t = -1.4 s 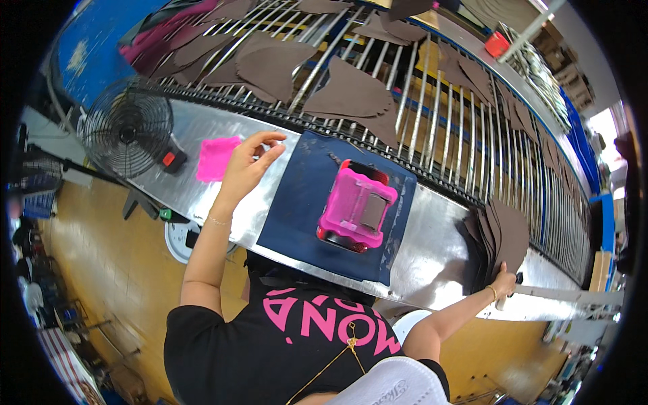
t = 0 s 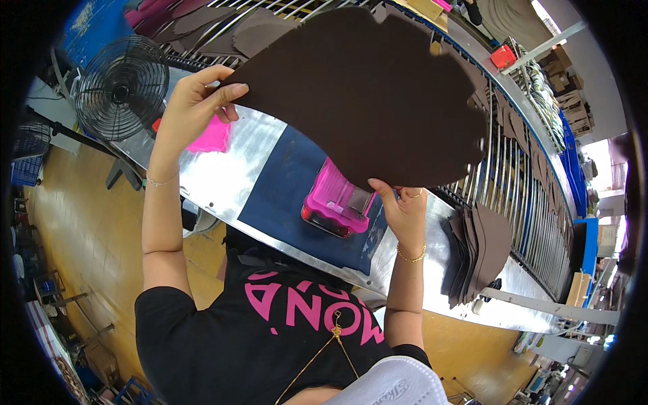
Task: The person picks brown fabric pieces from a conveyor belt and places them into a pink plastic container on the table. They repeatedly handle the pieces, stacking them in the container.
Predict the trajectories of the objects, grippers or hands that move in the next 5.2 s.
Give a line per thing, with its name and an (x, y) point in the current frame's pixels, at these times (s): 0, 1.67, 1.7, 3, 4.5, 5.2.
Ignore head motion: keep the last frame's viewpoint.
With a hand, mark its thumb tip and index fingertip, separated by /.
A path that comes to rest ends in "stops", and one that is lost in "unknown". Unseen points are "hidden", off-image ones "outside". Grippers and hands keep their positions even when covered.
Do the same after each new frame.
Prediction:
brown fabric piece: (375, 96) (356, 83) (356, 83) (366, 73) stops
brown fabric piece: (492, 241) (492, 241) (492, 241) (514, 163) (483, 235) (346, 46)
left hand: (243, 90)/(244, 86) (339, 80)/(338, 80) (340, 81)/(335, 81) (381, 120)/(384, 83) (459, 204)/(492, 168) (334, 65)/(326, 56)
right hand: (372, 185)/(378, 176) (481, 273)/(486, 287) (482, 275)/(487, 287) (511, 240)/(511, 231) (516, 294)/(519, 289) (483, 272)/(488, 283)

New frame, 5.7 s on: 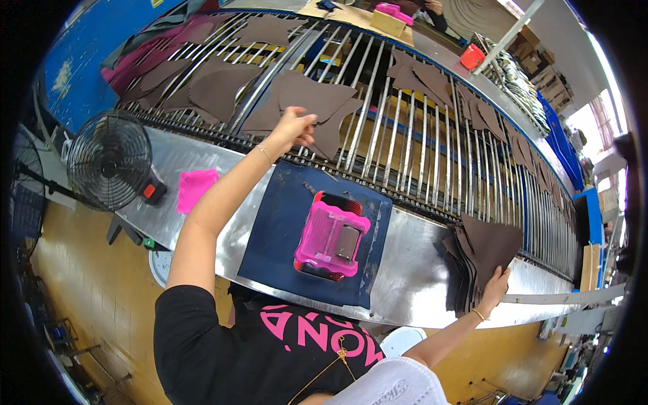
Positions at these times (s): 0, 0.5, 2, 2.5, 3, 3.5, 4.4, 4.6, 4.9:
brown fabric piece: (491, 248) (416, 124) (420, 162) (263, 55) (260, 63) stops
brown fabric piece: hidden hidden (488, 244) (488, 244) (488, 244) (484, 252) (504, 189) (431, 138) (353, 141)
left hand: (316, 117)/(305, 113) (306, 128)/(312, 114) (387, 137)/(377, 136) (262, 76)/(256, 72) (257, 71)/(262, 76) (247, 99)/(260, 96) (333, 187)/(339, 156) (327, 178)/(329, 152) (221, 157)/(222, 149)
right hand: (499, 268)/(507, 271) (421, 217)/(433, 217) (524, 219)/(529, 204) (474, 239)/(477, 234) (472, 257)/(475, 252) (478, 287)/(486, 297) (514, 253)/(517, 246) (457, 232)/(456, 231) (359, 229)/(364, 222)

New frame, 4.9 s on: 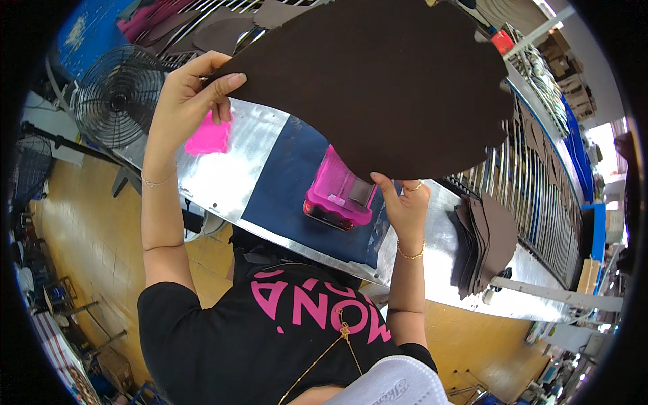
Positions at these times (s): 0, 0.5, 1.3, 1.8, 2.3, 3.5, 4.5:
brown fabric piece: (380, 86) (417, 185) (410, 96) (392, 109) stops
brown fabric piece: (498, 233) (498, 233) (498, 233) (498, 233) (510, 232) (424, 197) (398, 76)
left hand: (241, 79)/(243, 73) (319, 147)/(320, 142) (271, 78)/(274, 62) (245, 81)/(246, 64) (293, 97)/(298, 79) (335, 154)/(337, 146) (234, 94)/(231, 79)
right hand: (377, 176)/(383, 170) (414, 228)/(420, 222) (437, 135)/(440, 132) (488, 220)/(499, 229) (501, 257)/(505, 256) (426, 235)/(429, 229) (424, 104)/(426, 101)

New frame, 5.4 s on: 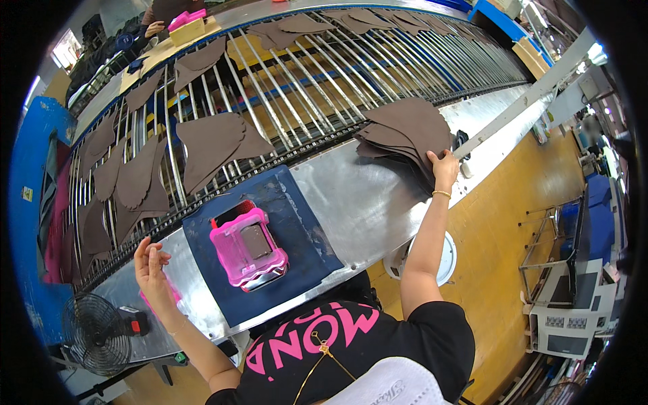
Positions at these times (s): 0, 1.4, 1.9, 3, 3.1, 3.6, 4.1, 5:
brown fabric piece: (415, 127) (217, 232) (354, 169) (200, 127) (204, 128) (187, 142) stops
brown fabric piece: hidden (410, 130) (410, 130) (410, 130) (410, 130) (412, 128) (411, 123) (193, 197)
left hand: (151, 251)/(147, 239) (167, 272)/(167, 271) (281, 236)/(270, 223) (207, 146)/(202, 137) (207, 146)/(206, 141) (158, 179)/(170, 178) (158, 199)/(165, 184) (143, 273)/(138, 265)
right hand: (429, 153)/(448, 153) (298, 214)/(277, 208) (421, 170)/(430, 181) (422, 152)/(424, 150) (427, 153)/(430, 149) (432, 153)/(450, 154) (444, 139)/(447, 134) (273, 219)/(269, 214)

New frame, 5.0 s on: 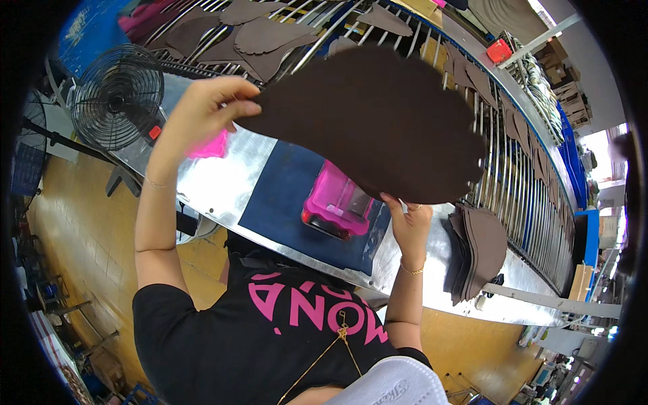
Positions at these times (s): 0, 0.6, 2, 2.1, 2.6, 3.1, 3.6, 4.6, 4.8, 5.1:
brown fabric piece: (380, 122) (464, 255) (325, 13) stops
brown fabric piece: (487, 243) (487, 243) (487, 243) (487, 243) (482, 241) (512, 211) (392, 104) (472, 251) (480, 201) (390, 78)
left hand: (252, 109)/(256, 98) (394, 212)/(412, 197) (314, 28)/(304, 31) (315, 26)/(298, 33) (267, 51)/(279, 47) (336, 102)/(343, 86) (273, 81)/(275, 75) (452, 223)/(474, 189) (456, 149)/(454, 144) (354, 67)/(355, 66)
right hand: (384, 197)/(386, 191) (490, 286)/(489, 282) (506, 255)/(505, 256) (505, 264)/(504, 265) (472, 274)/(481, 286) (504, 258)/(504, 256) (383, 191)/(386, 184) (504, 299)/(506, 297) (518, 279)/(525, 274) (479, 279)/(485, 289)

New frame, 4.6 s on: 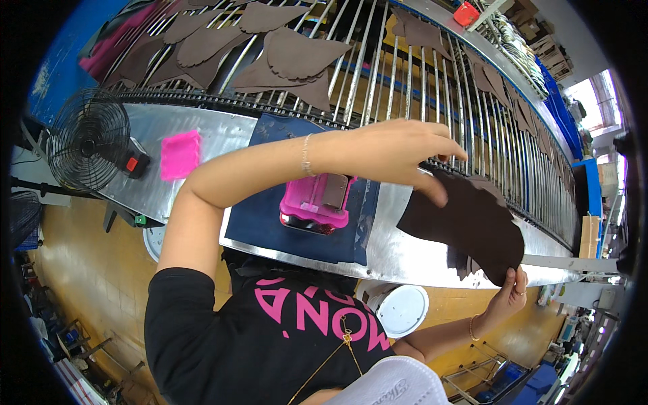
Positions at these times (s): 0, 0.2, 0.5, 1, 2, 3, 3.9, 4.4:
brown fabric piece: (468, 223) (465, 170) (351, 60) (313, 67) hidden (292, 62) stops
brown fabric piece: (483, 212) (483, 212) (483, 212) (484, 213) (326, 93) (490, 136) (400, 108) (400, 108)
left hand: (435, 200)/(454, 159) (428, 120)/(425, 114) (312, 57)/(312, 55) (279, 65)/(268, 61) (208, 117)/(208, 112) (423, 93)/(426, 46) (219, 108)/(217, 88) (243, 121)/(243, 98)
right hand: (510, 268)/(512, 265) (522, 244)/(529, 238) (483, 247)/(492, 257) (484, 250)/(493, 253) (353, 183)/(357, 176) (498, 199)/(500, 191) (481, 218)/(490, 224) (477, 239)/(482, 249)

